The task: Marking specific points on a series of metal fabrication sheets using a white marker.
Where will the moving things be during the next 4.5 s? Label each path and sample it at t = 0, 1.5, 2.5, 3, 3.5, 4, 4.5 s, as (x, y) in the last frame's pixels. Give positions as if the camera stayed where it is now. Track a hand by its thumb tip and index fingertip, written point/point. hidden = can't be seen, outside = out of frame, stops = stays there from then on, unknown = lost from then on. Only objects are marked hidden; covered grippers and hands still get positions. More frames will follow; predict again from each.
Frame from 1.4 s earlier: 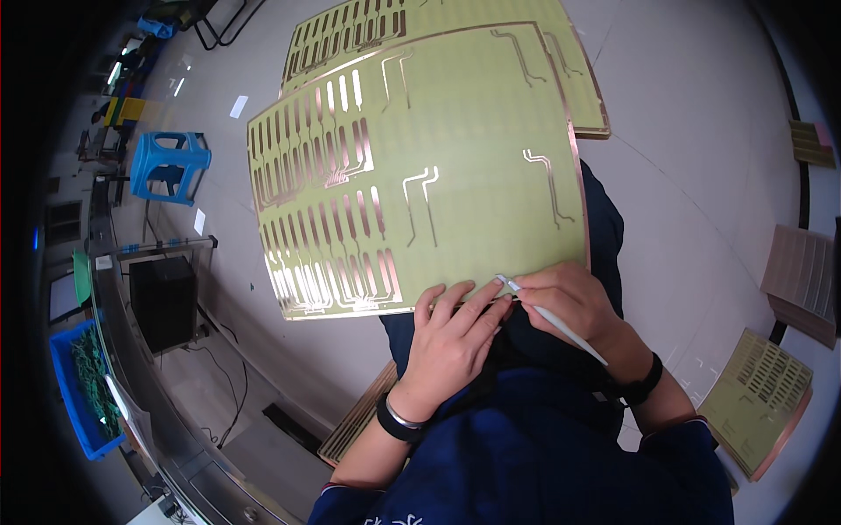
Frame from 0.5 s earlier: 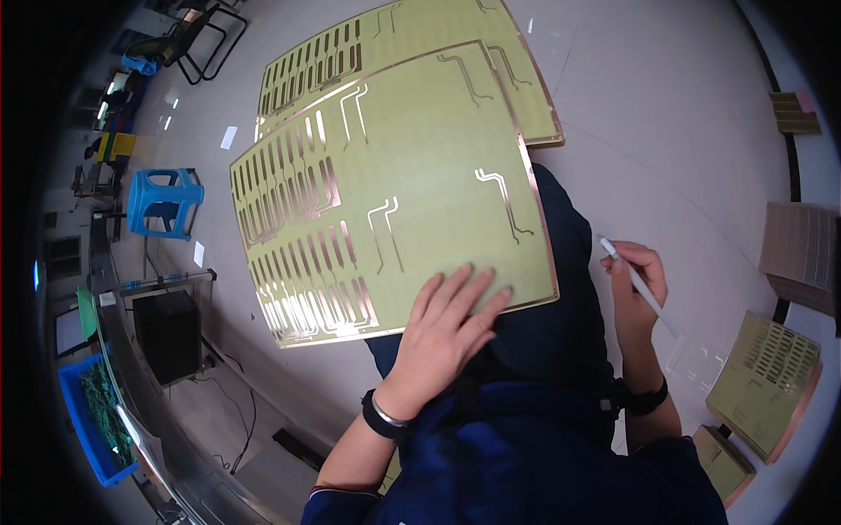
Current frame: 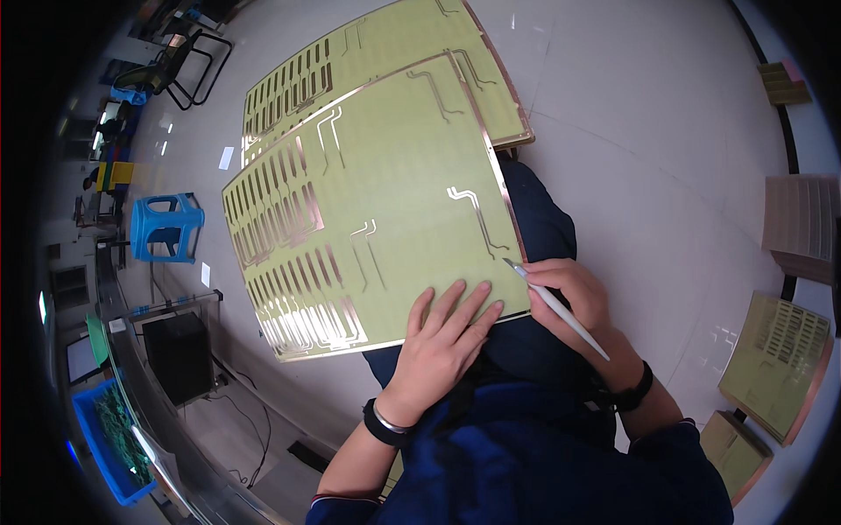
green sheet with copper traces: (357, 205) (359, 205) (380, 240) stops
white pen-like marking tool: (559, 308) (561, 325) (587, 304) (514, 280) (513, 278) (536, 275) (536, 276)
left hand: (478, 339)/(500, 302) (491, 336)/(510, 310) (475, 364)/(505, 332) (458, 312)/(467, 270) (463, 311)/(467, 264) (465, 312)/(472, 265) (482, 306)/(491, 261)
right hand: (531, 290)/(534, 278) (533, 305)/(537, 297) (557, 281)/(562, 268) (483, 269)/(477, 252) (481, 265)/(475, 249) (504, 258)/(501, 246) (506, 257)/(504, 245)

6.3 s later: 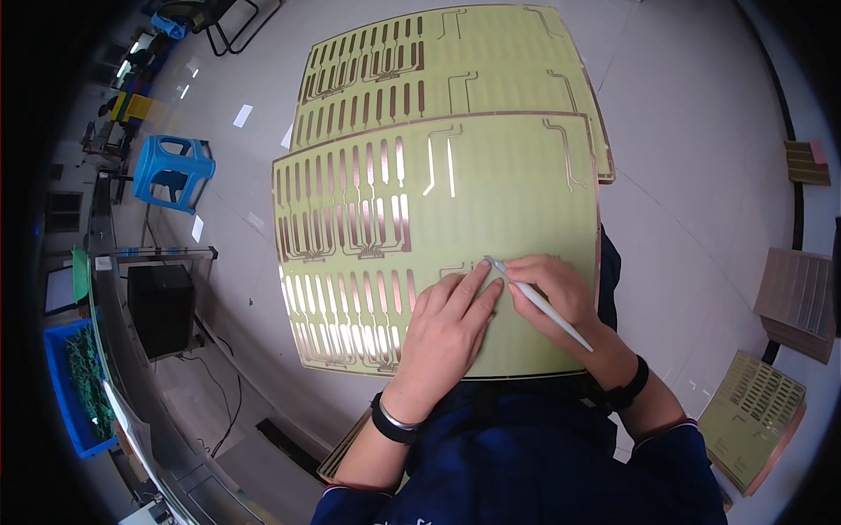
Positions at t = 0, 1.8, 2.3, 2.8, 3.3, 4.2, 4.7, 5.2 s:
white pen-like marking tool: (541, 304) (661, 297) (667, 304) (676, 308) (642, 287) (647, 296) (604, 313) (547, 348)
left hand: (484, 319)/(497, 283) (506, 290)/(508, 234) (422, 277)/(427, 220) (373, 377)/(371, 333) (302, 464)/(288, 421) (582, 394)/(606, 349) (467, 406)/(483, 411) (448, 387)/(464, 373)
right hand: (512, 288)/(515, 274) (643, 276)/(646, 266) (650, 285)/(654, 276) (659, 290)/(661, 280) (621, 265)/(615, 248) (634, 272)/(626, 257) (582, 299)/(577, 290) (539, 353)/(520, 336)

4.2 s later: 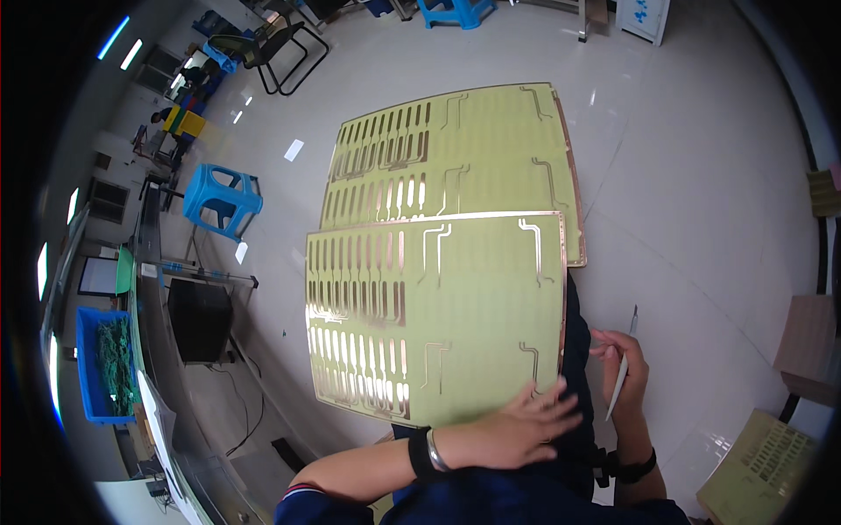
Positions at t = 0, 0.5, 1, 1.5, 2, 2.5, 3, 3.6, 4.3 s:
green sheet with copper traces: (435, 318) (431, 324) (437, 317) (366, 301) (373, 292) (433, 278) (483, 298) (459, 308) (466, 299)
white pen-like marking tool: (622, 369) (570, 383) (520, 408) (606, 342) (658, 358) (685, 370) (701, 377) (468, 371) (461, 391)
left hand: (549, 453)/(579, 415) (450, 449)/(466, 456) (437, 430)/(455, 421) (366, 408)/(375, 383) (268, 362)/(310, 335) (387, 377)/(401, 346) (384, 342)/(405, 325) (388, 368)/(400, 348) (375, 350)/(385, 331)
right hand: (612, 346)/(605, 332) (552, 370)/(544, 362) (515, 412)/(496, 396) (576, 328)/(589, 275) (629, 330)/(606, 294) (662, 317)/(649, 277) (686, 355)/(686, 335) (459, 371)/(441, 347) (441, 381)/(432, 370)

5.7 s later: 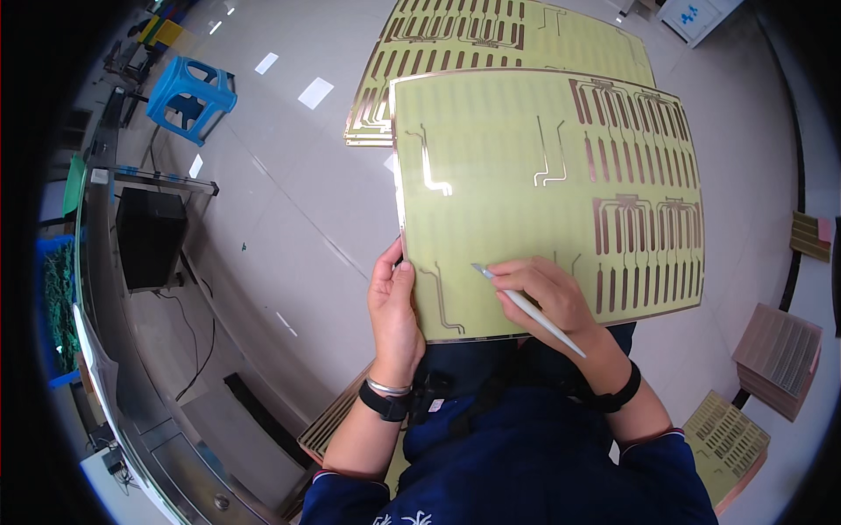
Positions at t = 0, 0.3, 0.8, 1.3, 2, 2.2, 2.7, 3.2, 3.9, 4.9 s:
green sheet with copper traces: (557, 202) (558, 202) (558, 200) (559, 202) (560, 203) (559, 201) (558, 201) (558, 199) (555, 202) (514, 225)
white pen-like marking tool: (531, 310) (532, 309) (532, 308) (533, 310) (542, 273) (476, 311) (441, 278) (469, 307) (558, 370) (552, 371)
left hand: (407, 261)/(408, 237) (406, 260)/(406, 236) (407, 259)/(406, 235) (407, 262)/(407, 236) (406, 265)/(411, 241) (387, 263)/(414, 243) (377, 266)/(420, 240) (380, 259)/(412, 233) (401, 257)/(407, 233) (358, 273)/(360, 254)
right hand: (503, 295)/(502, 282) (503, 293)/(501, 280) (500, 288)/(499, 277) (501, 291)/(501, 280) (515, 265)/(510, 242) (466, 308)/(448, 284) (437, 261)/(417, 233) (466, 317)/(435, 289) (527, 367)/(524, 349) (522, 372)/(520, 351)

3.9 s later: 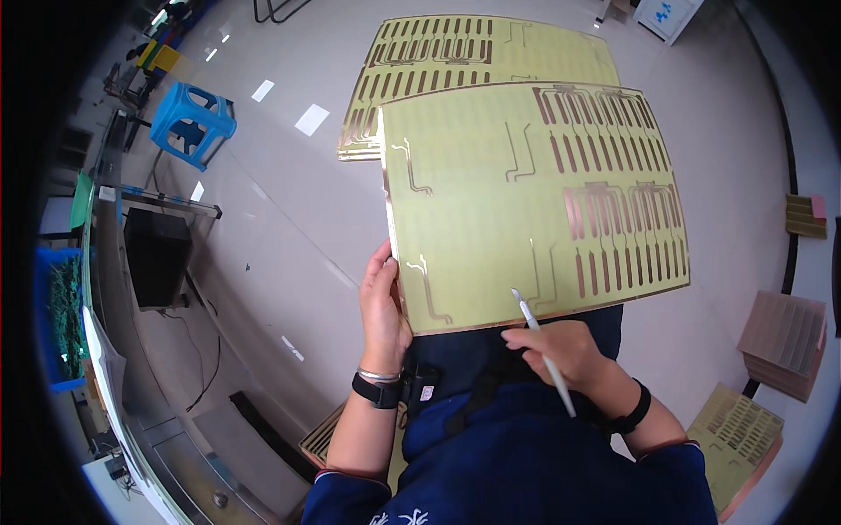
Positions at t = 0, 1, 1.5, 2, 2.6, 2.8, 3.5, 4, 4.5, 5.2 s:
green sheet with copper traces: (531, 199) (493, 223) (494, 220) (491, 221) (494, 217) (498, 214) (502, 206) (494, 209) (460, 225) (456, 228)
white pen-like marking tool: (544, 354) (539, 357) (566, 338) (684, 304) (689, 309) (693, 310) (696, 308) (689, 312) (671, 307) (599, 299)
left hand: (391, 259)/(397, 238) (354, 278)/(356, 261) (353, 273)/(365, 266) (354, 268)/(372, 275) (343, 267)/(358, 270) (342, 264)/(356, 270) (321, 266)/(348, 266) (327, 265)/(349, 269) (321, 270)/(338, 280) (325, 269)/(332, 290)
right hand: (515, 355)/(508, 335) (511, 360)/(505, 338) (540, 325)/(530, 314) (677, 273)/(667, 267) (675, 275)/(660, 268) (679, 272)/(663, 265) (687, 272)/(670, 264) (677, 275)/(663, 268) (667, 279)/(664, 258) (577, 279)/(584, 261)

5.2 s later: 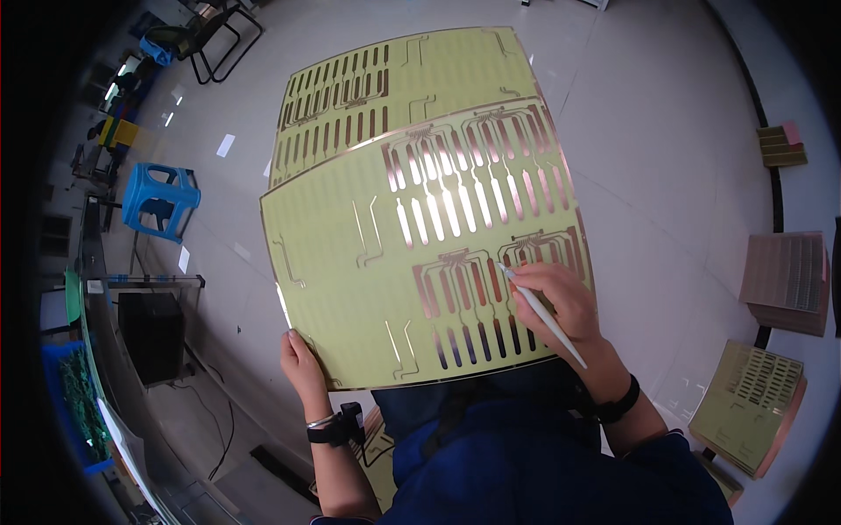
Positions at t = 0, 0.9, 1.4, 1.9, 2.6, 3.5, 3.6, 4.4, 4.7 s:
green sheet with copper traces: (405, 262) (403, 265) (403, 265) (402, 265) (402, 264) (403, 264) (402, 264) (454, 265) (477, 263)
white pen-like marking tool: (544, 315) (547, 314) (548, 313) (547, 312) (545, 311) (554, 279) (537, 272) (617, 294) (524, 303)
left hand: (291, 330)/(303, 346) (290, 331)/(302, 346) (290, 331)/(304, 345) (290, 331)/(305, 345) (290, 332)/(303, 347) (292, 334)/(306, 348) (293, 334)/(307, 349) (324, 323)/(345, 331) (337, 316)/(357, 326)

